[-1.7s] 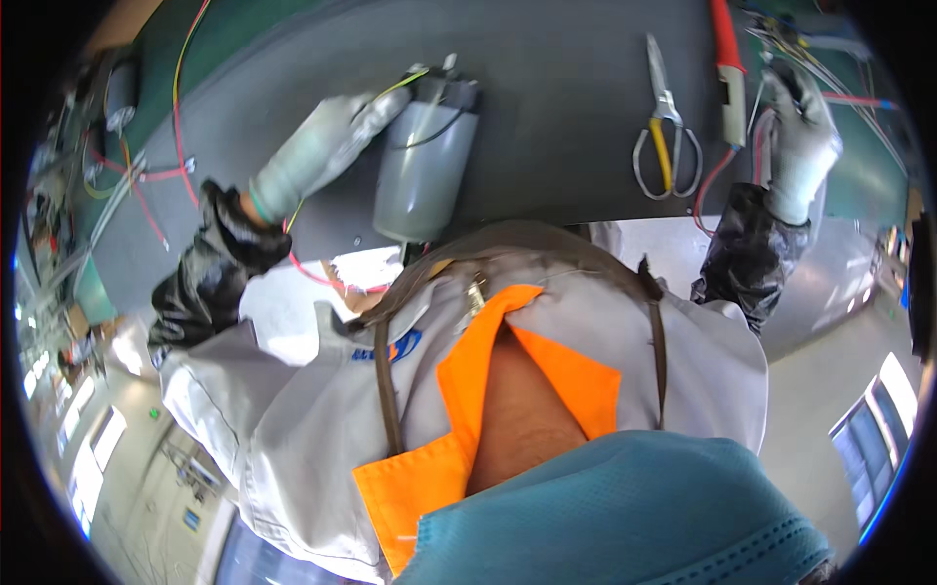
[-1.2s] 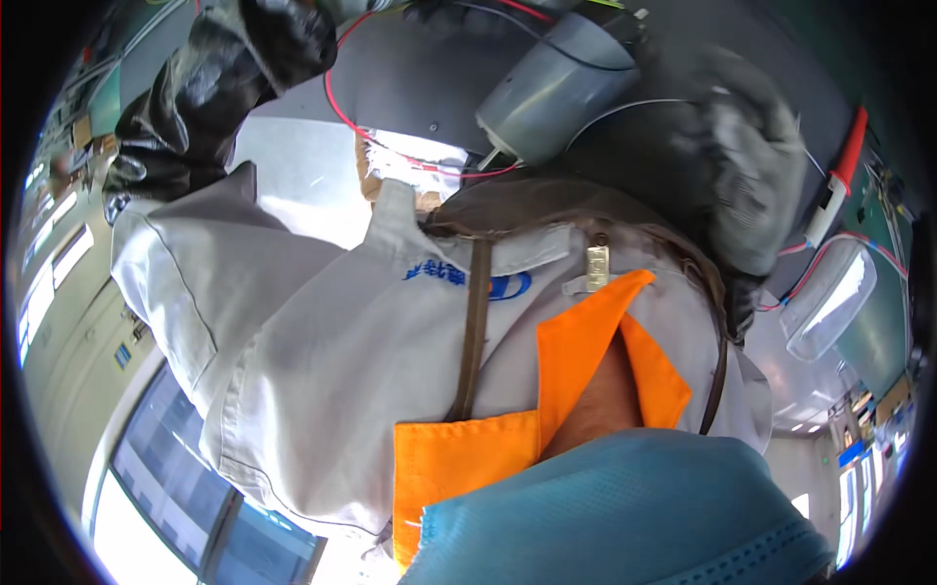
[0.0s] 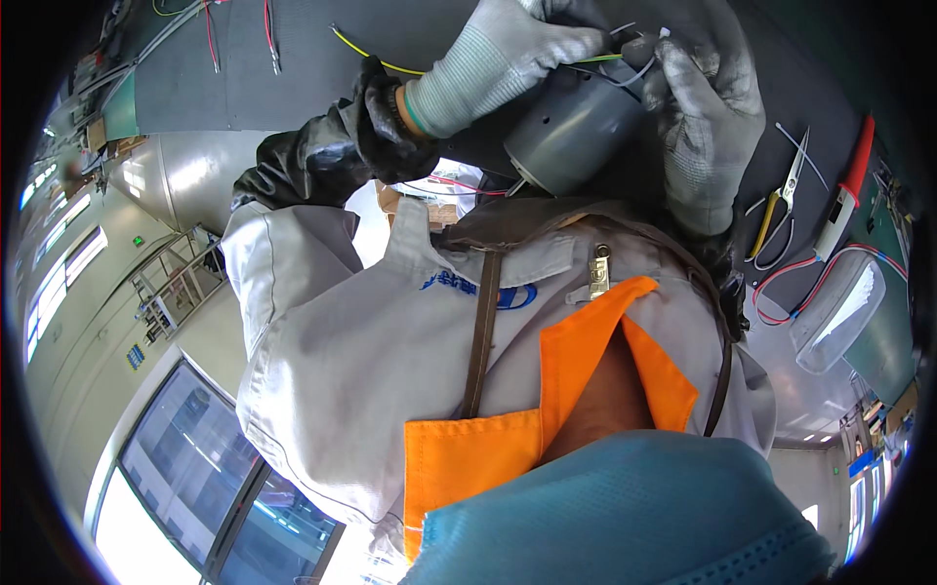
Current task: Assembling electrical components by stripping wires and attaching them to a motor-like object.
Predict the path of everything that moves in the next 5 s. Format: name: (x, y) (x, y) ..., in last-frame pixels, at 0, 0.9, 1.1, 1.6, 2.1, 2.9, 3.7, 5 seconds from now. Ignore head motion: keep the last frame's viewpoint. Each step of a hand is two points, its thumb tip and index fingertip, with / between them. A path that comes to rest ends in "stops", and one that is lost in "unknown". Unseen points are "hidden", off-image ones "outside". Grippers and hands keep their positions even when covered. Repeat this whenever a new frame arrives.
gray cylindrical motor with wires: (578, 129) (592, 139) (592, 143) (607, 158) (616, 150) (613, 170) (605, 159) outside
scissors with yellow handle: (783, 197) (783, 197) (783, 197) (783, 197) (783, 197) (783, 197) (737, 244) hidden
white zip tie: (641, 70) (676, 89) (670, 92) (682, 85) (698, 58) (726, 107) (700, 115) hidden
left hand: (597, 36)/(605, 33) (638, 58)/(644, 57) (647, 63)/(650, 60) (644, 83)/(661, 42) (667, 103)/(661, 76) (614, 117)/(650, 96) (671, 52)/(706, 32) outside
right hand: (677, 46)/outside (708, 75)/(716, 14) (701, 68)/(706, 10) (710, 98)/(709, 82) (735, 63)/(742, 52) (787, 55)/(773, 53) (723, 283)/(755, 251) outside

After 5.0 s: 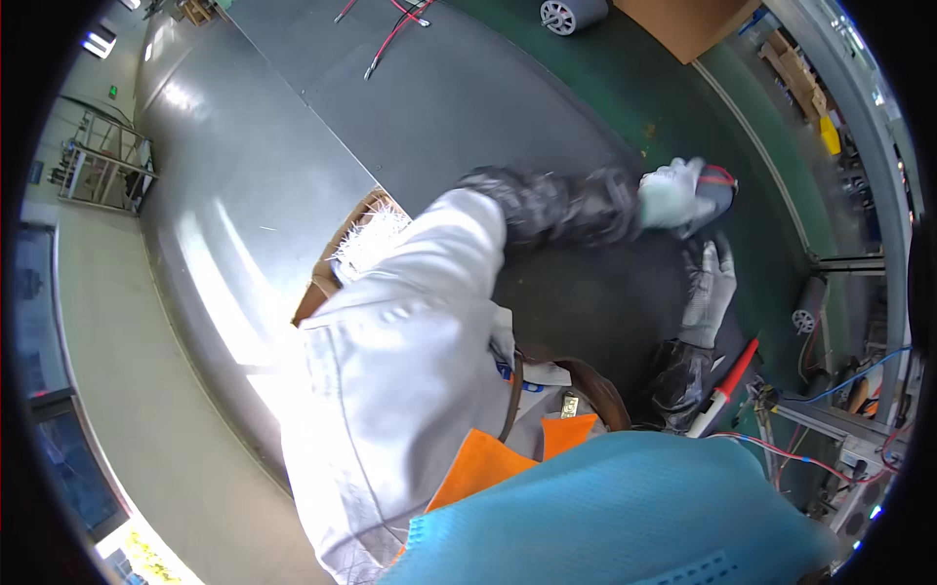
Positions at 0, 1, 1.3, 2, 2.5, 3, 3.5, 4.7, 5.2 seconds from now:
gray cylindrical motor with wires: (709, 197) (696, 105) stops
gray cylindrical motor with wires: (810, 304) (810, 304) (810, 304) (810, 304) (810, 304) (810, 304) (810, 304) (801, 267) (792, 284)
red and white test probe: (725, 389) (725, 389) (725, 389) (725, 389) (726, 392) (726, 243) (724, 314) hidden hidden
blue test cable with clip: hidden (747, 383) (707, 416) (677, 422) (745, 358) (742, 373) (795, 366) hidden (879, 382)
left hand: (706, 208)/(693, 170) (633, 254)/(626, 263) (682, 227)/(684, 243) (681, 228)/(680, 242) (636, 214)/(656, 239) (643, 241)/(657, 260) (628, 241)/(640, 253) (657, 269)/(687, 246) (682, 259)/(702, 242)
right hand: (712, 245)/(714, 230) (599, 353)/(593, 344) (689, 322)/(704, 293) (667, 302)/(685, 276) (709, 399)/(730, 395) (731, 271)/(738, 254) (732, 336)/(740, 327) (787, 288)/(801, 278) (782, 275)/(808, 277)

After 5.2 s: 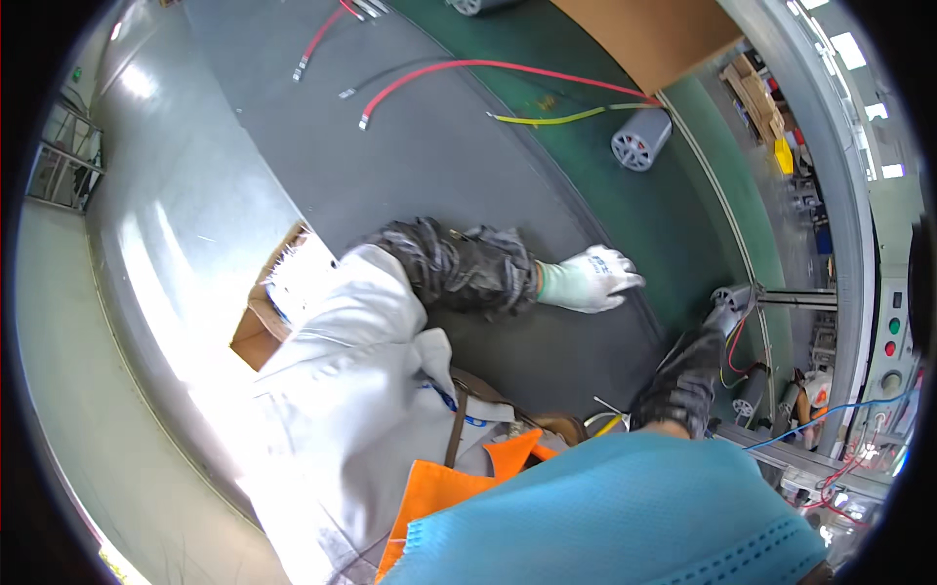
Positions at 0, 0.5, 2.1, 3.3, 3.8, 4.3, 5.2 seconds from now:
gray cylindrical motor with wires: (731, 306) (541, 360) (490, 366) (494, 364) (499, 372) (504, 374) (508, 366)
white zip tie: hidden hidden hidden (546, 317) (557, 332) (561, 325) (520, 361)
left hand: (617, 301)/(638, 283) (579, 324)/(610, 304) (540, 297)/(503, 310) (519, 315)/(521, 308) (547, 327)/(552, 319) (528, 331)/(543, 316) (511, 316)/(520, 312)
right hand: (720, 296)/(747, 297) (566, 401)/(601, 372) (616, 408)/(616, 392) (560, 330)/(571, 307) (555, 337)/(553, 316) (585, 324)/(582, 324) (651, 428)/(644, 410)

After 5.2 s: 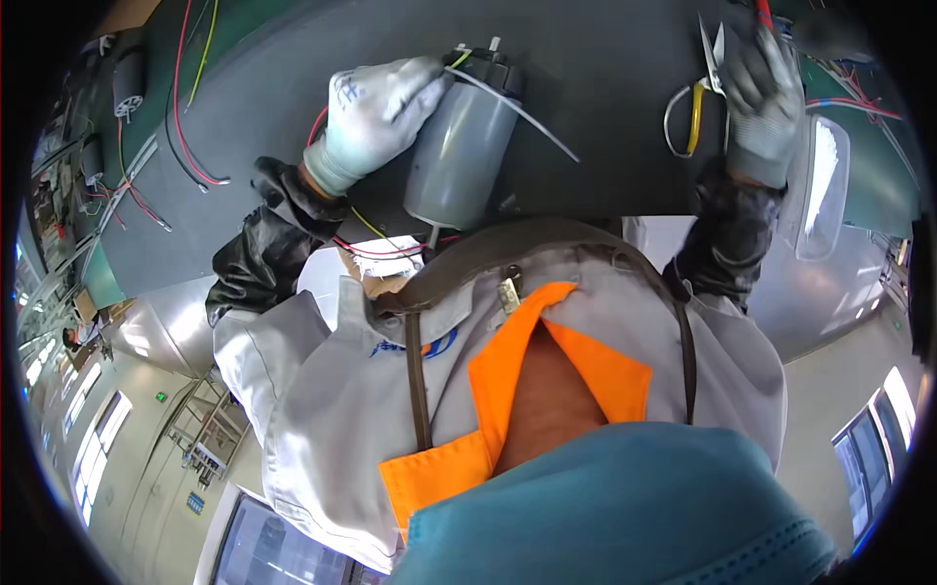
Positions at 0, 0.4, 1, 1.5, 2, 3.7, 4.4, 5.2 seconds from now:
gray cylindrical motor with wires: (463, 146) (491, 181) (505, 212) (522, 168) (496, 184) hidden outside outside
scissors with yellow handle: (709, 88) (709, 88) (709, 88) (709, 89) (673, 127) hidden hidden (665, 123)
blue test cable with clip: hidden hidden hidden hidden hidden hidden (820, 68) (743, 200)
white zip tie: (515, 108) (556, 71) (439, 37) (563, 41) (558, 80) hidden hidden hidden
left hand: (441, 84)/(441, 70) (526, 98)/(525, 82) (531, 154)/(542, 128) (544, 71)/(560, 60) (481, 35)/(531, 7) outside (470, 211)/(485, 207) (513, 11)/(551, 15)
right hand: (772, 55)/(739, 32) (578, 106)/(563, 54) (462, 44)/(460, 64) (683, 138)/(698, 105) (673, 194)/(682, 134) outside (608, 119)/(596, 109) (616, 86)/(599, 64)

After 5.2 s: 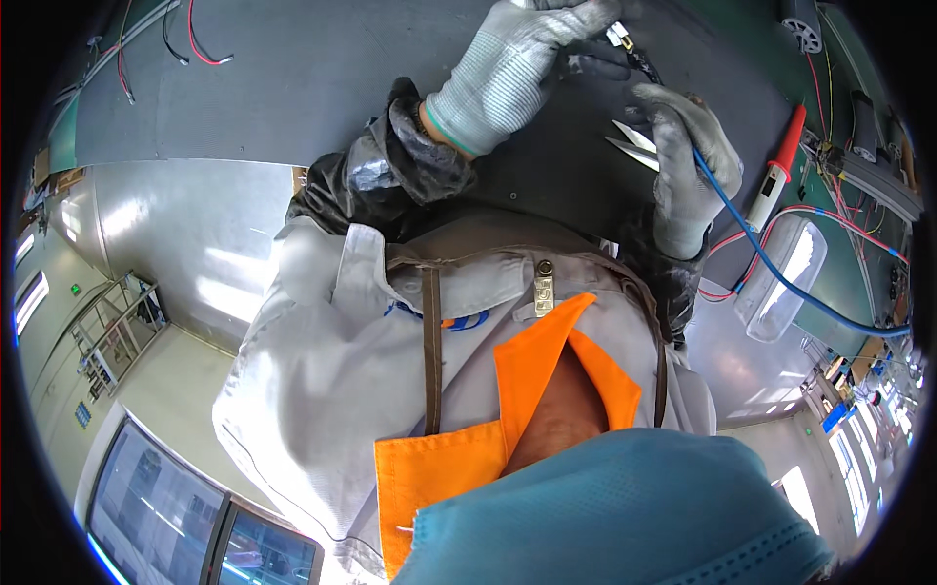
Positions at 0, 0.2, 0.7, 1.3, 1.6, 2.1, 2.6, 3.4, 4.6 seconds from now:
gray cylindrical motor with wires: (801, 23) (801, 23) (801, 23) (801, 23) (801, 23) (801, 23) (801, 23) hidden (719, 30)
red and white test probe: (779, 167) (779, 167) (779, 167) (779, 157) outside (694, 4) (780, 148) stops
blue test cable with clip: (766, 260) (757, 268) (768, 255) (768, 210) (780, 219) (816, 233) (795, 253) (888, 215) (888, 215)
left hand: (599, 5)/(629, 27) (596, 7)/(626, 28) (613, 34)/(639, 46) (567, 25)/(588, 32) (572, 19)/(606, 29) (537, 37)/(571, 35) (586, 36)/(608, 60) (371, 58)/(392, 46) outside
right hand: (654, 117)/(647, 91) (649, 122)/(647, 98) (657, 112)/(640, 91) (759, 179)/(783, 174) (714, 25)/outside (719, 39)/(728, 23) (660, 163)/(670, 107) (739, 57)/(748, 37) (715, 85)/(729, 47)

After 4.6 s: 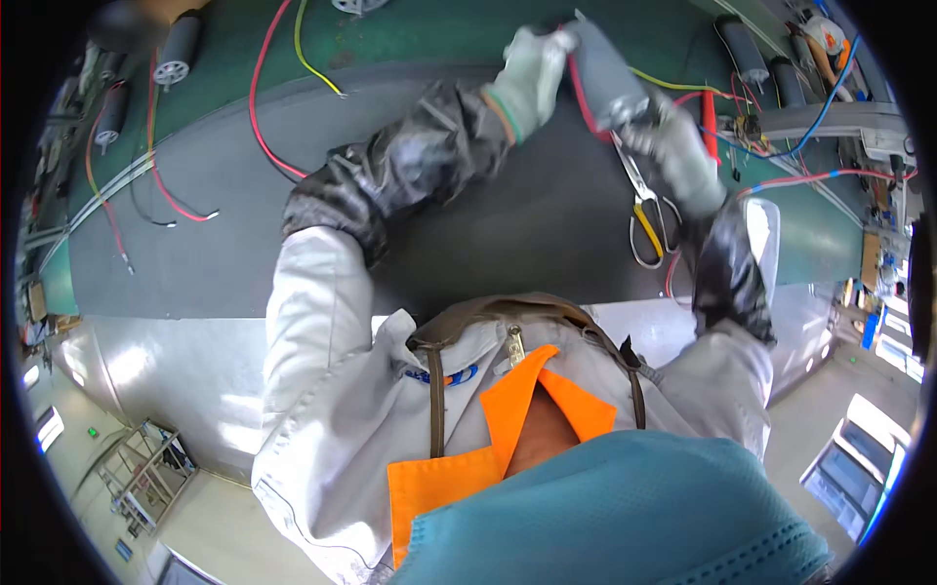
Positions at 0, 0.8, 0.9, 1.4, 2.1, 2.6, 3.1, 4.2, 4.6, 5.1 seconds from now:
gray cylindrical motor with wires: (603, 73) (487, 239) (487, 240) (491, 245) (472, 210) (484, 244) (483, 242) (483, 249) (495, 245) (497, 254)
white zip tie: hidden hidden hidden hidden hidden hidden (551, 201) (511, 173) (534, 163) (532, 169)
left hand: (557, 47)/(547, 36) (436, 247)/(448, 217) (456, 278)/(463, 254) (406, 244)/(428, 217) (448, 137)/(426, 134) (458, 192)/(447, 191) (461, 175)/(435, 207) (488, 176)/(490, 173) (505, 169)/(509, 170) (517, 173)/(517, 163)
right hand: (620, 123)/(618, 81) (514, 279)/(515, 209) (519, 270)/(527, 197) (535, 176)/(519, 132) (585, 248)/(562, 220) (741, 194)/(746, 192) (620, 175)/(603, 157) (520, 159)/(509, 128) (550, 162)/(544, 126) (534, 172)/(517, 156)

